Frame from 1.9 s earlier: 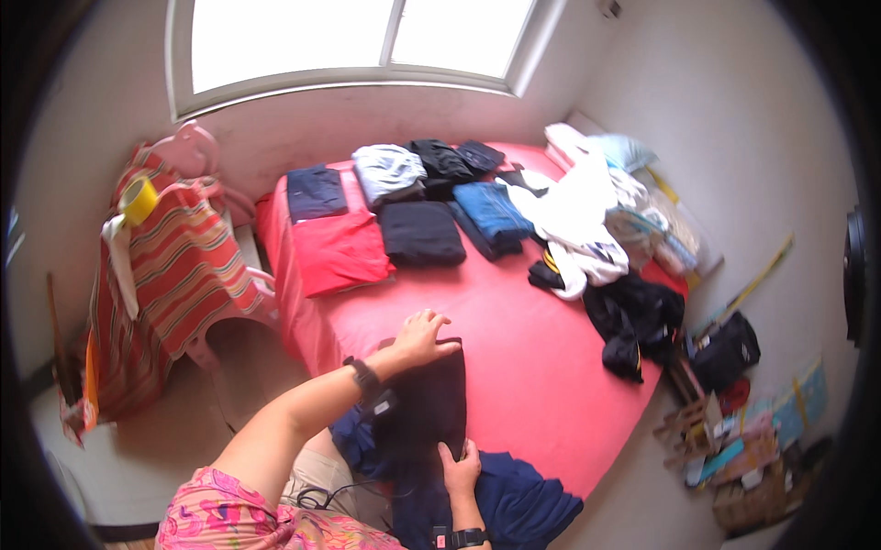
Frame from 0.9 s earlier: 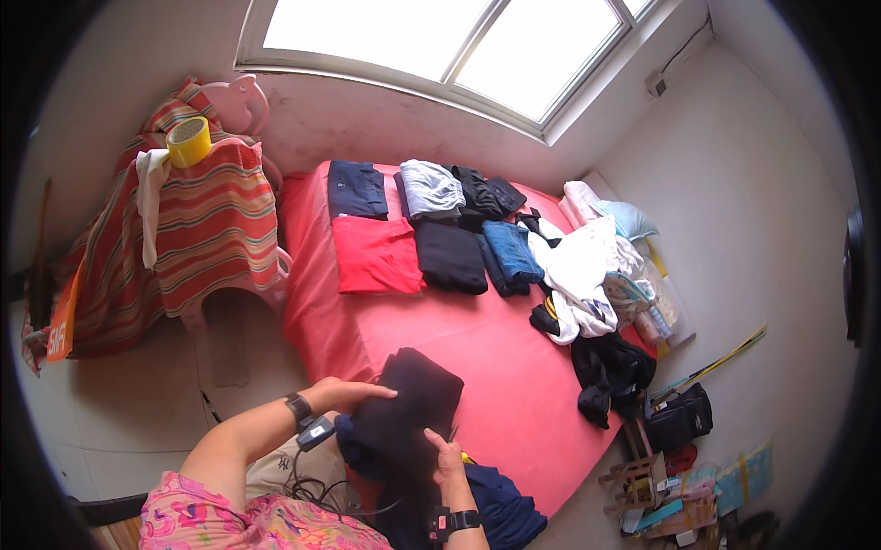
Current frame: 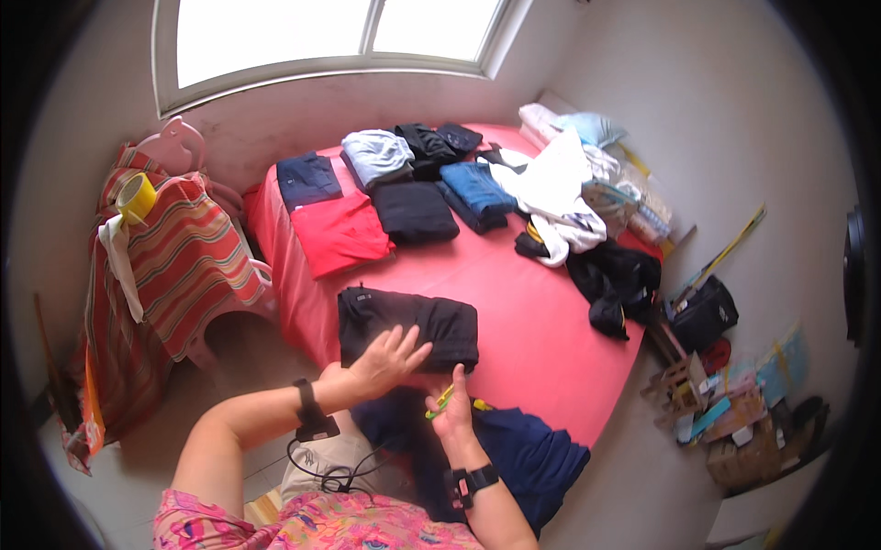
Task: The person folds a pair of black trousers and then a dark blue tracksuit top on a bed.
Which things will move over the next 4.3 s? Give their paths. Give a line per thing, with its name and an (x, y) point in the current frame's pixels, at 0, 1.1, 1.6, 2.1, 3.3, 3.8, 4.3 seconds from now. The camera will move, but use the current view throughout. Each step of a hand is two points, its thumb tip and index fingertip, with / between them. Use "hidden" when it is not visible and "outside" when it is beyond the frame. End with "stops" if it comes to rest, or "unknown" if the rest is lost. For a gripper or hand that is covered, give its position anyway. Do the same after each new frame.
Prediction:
folded plain black trousers: (409, 327) (405, 359) (341, 301) (289, 147) (310, 168) stops
yellow-green thread snips: (440, 401) hidden (443, 344) (433, 367) (429, 375) (426, 351) (511, 423)
left hand: (407, 363)/(428, 343) (367, 373)/(385, 367) (318, 317)/(328, 299) (270, 143)/(279, 144) (317, 206)/(317, 192) (395, 349)/(405, 322) (415, 361)/(402, 323)
right hand: (458, 365)/(445, 367) (444, 346)/(441, 340) (431, 342)/(442, 339) (436, 362)/(445, 349) (431, 368)/(440, 355) (423, 349)/(434, 341) (506, 425)/(515, 417)

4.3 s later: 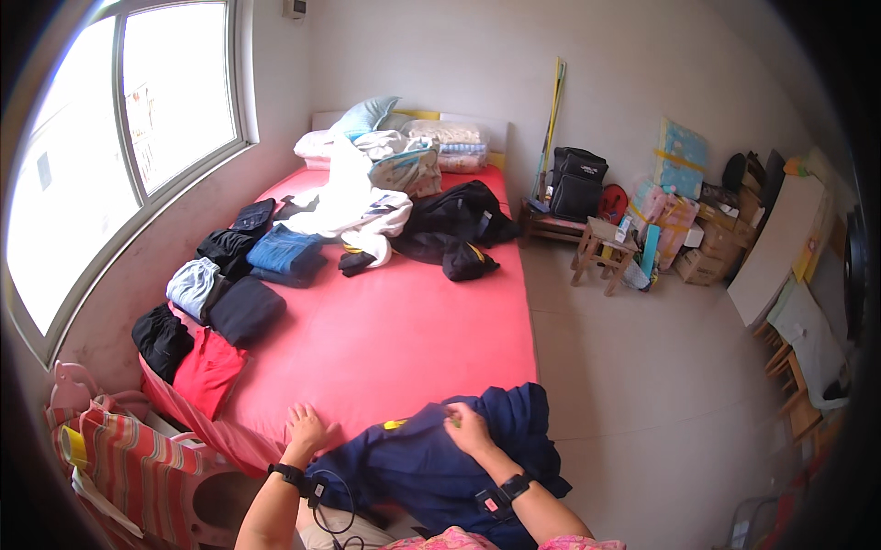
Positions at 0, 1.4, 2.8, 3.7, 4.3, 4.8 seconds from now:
black track pants with yellow stripes: (454, 252) (443, 252) (474, 394) (451, 453) (436, 460) (620, 223)
yellow-green thread snips: (452, 414) hidden hidden (478, 442) stops
right hand: (446, 420)/(449, 407) (453, 286)/(464, 279) (566, 458)/(583, 452) (607, 512)/(603, 492) (544, 489)/(575, 458) (790, 139)/(791, 151)

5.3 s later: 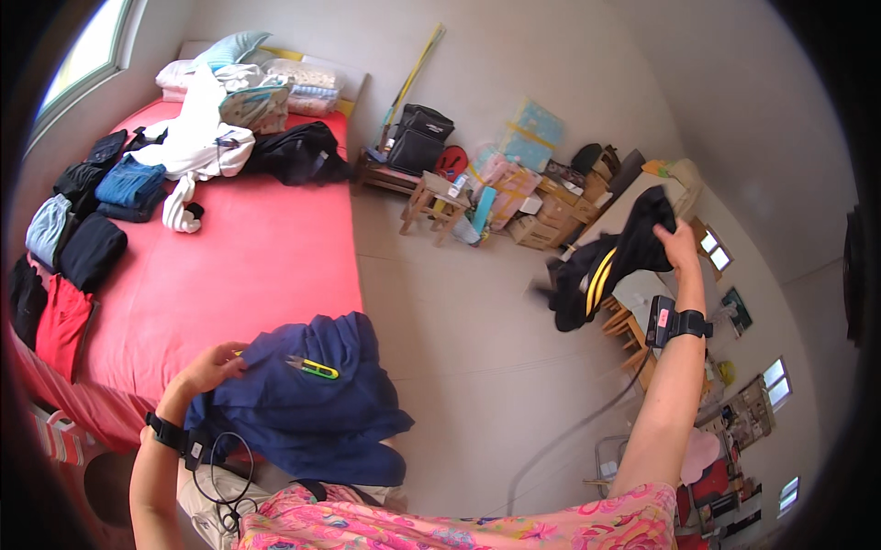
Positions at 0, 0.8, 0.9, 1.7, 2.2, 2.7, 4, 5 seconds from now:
black track pants with yellow stripes: (606, 264) (601, 266) (593, 255) (376, 77) (254, 358) (254, 371) (276, 393) (242, 383)
left hand: (243, 365)/(249, 350) (387, 412)/(383, 338) (403, 399)/(388, 313) (179, 165)/(189, 129) (177, 387)/(176, 352) (139, 424)/(114, 388) (136, 494)/(138, 497) (58, 356)/(53, 356)
right hand: (656, 225)/(661, 217) (722, 141)/(719, 135) (727, 110)/(724, 106) (717, 113)/(706, 116) (419, 372)/(425, 365) (390, 426)/(398, 419) (435, 441)/(433, 430) (385, 324)/(410, 316)

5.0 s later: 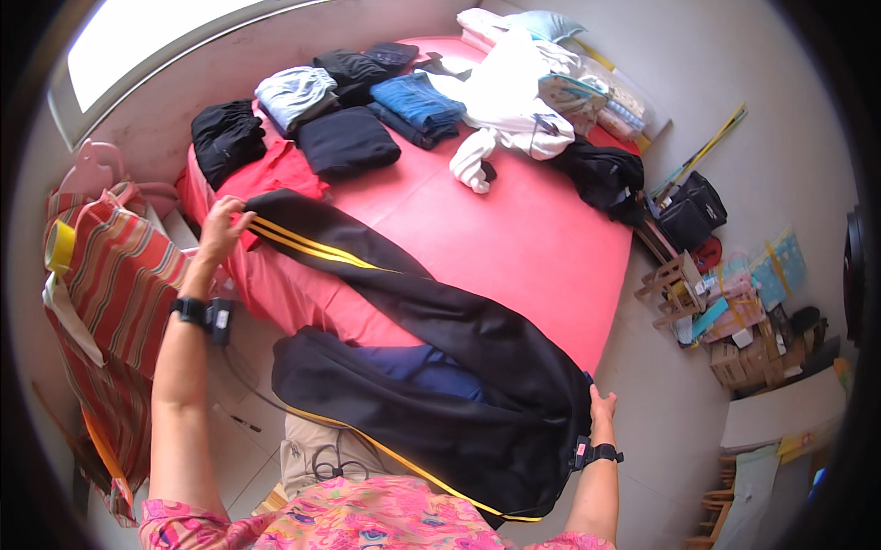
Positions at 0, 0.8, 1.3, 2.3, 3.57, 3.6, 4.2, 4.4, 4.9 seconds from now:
black track pants with yellow stripes: (447, 364) (437, 396) (428, 396) (424, 417) (463, 400) (466, 392) (459, 349) (454, 354) (463, 352)
left hand: (249, 212)/(242, 208) (194, 328)/(193, 319) (187, 332)/(187, 307) (152, 271)/(156, 263) (162, 137)/(165, 131) (171, 127)/(174, 122) (330, 251)/(342, 215) (330, 256)/(335, 225) (231, 315)/(233, 306)
right hand: (590, 386)/(611, 391) (586, 392)/(592, 388) (577, 401)/(583, 394) (548, 486)/(554, 475) (636, 400)/(639, 398) (637, 392)/(641, 390) (583, 376)/(596, 356) (565, 386)/(583, 368) (557, 485)/(568, 475)

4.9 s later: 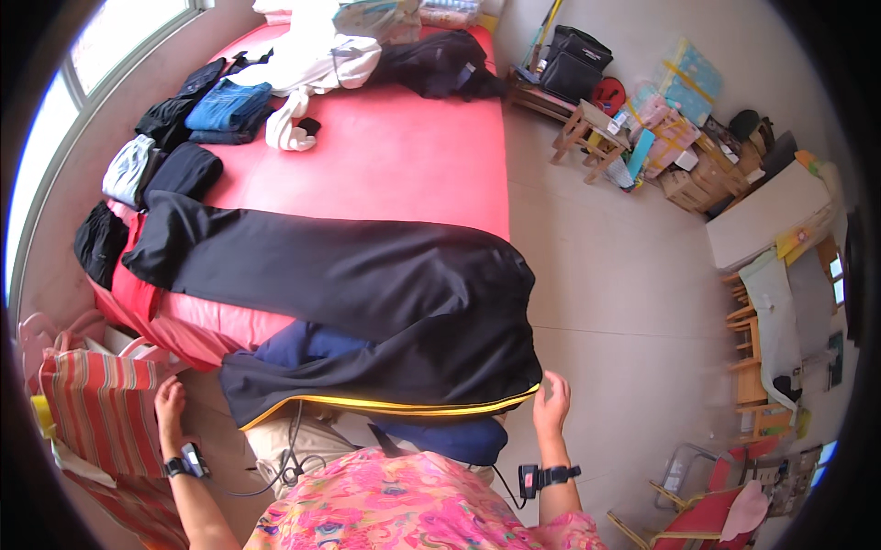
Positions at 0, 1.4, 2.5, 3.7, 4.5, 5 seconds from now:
black track pants with yellow stripes: (372, 302) (356, 295) (318, 280) (352, 304) (365, 330) (382, 335)
left hand: (176, 385)/(175, 376) (259, 421)/(255, 408) (181, 301)/(171, 307) (151, 262)/(160, 264) (375, 301)/(379, 280) (391, 364)/(398, 353)
right hand: (540, 389)/(546, 373) (564, 338)/(558, 331) (556, 325)/(565, 314) (544, 336)/(547, 324) (510, 346)/(526, 331) (496, 462)/(496, 456)

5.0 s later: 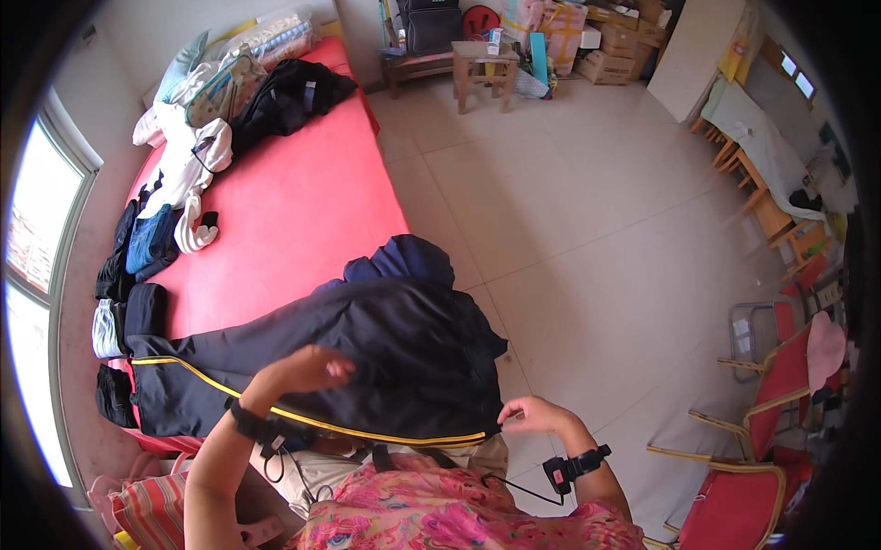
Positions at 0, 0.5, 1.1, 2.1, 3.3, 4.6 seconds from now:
black track pants with yellow stripes: (344, 357) (341, 362) (311, 379) (266, 379) (262, 363) (274, 367)
left hand: (344, 382)/(350, 369) (366, 392)/(361, 389) (323, 434)/(326, 431) (226, 369)/(243, 358) (205, 362)/(200, 365) (201, 416)/(199, 407)
right hand: (506, 429)/(504, 423) (471, 360)/(475, 354) (486, 377)/(467, 343) (380, 248)/(367, 213) (413, 292)/(420, 277) (387, 337)/(377, 322)

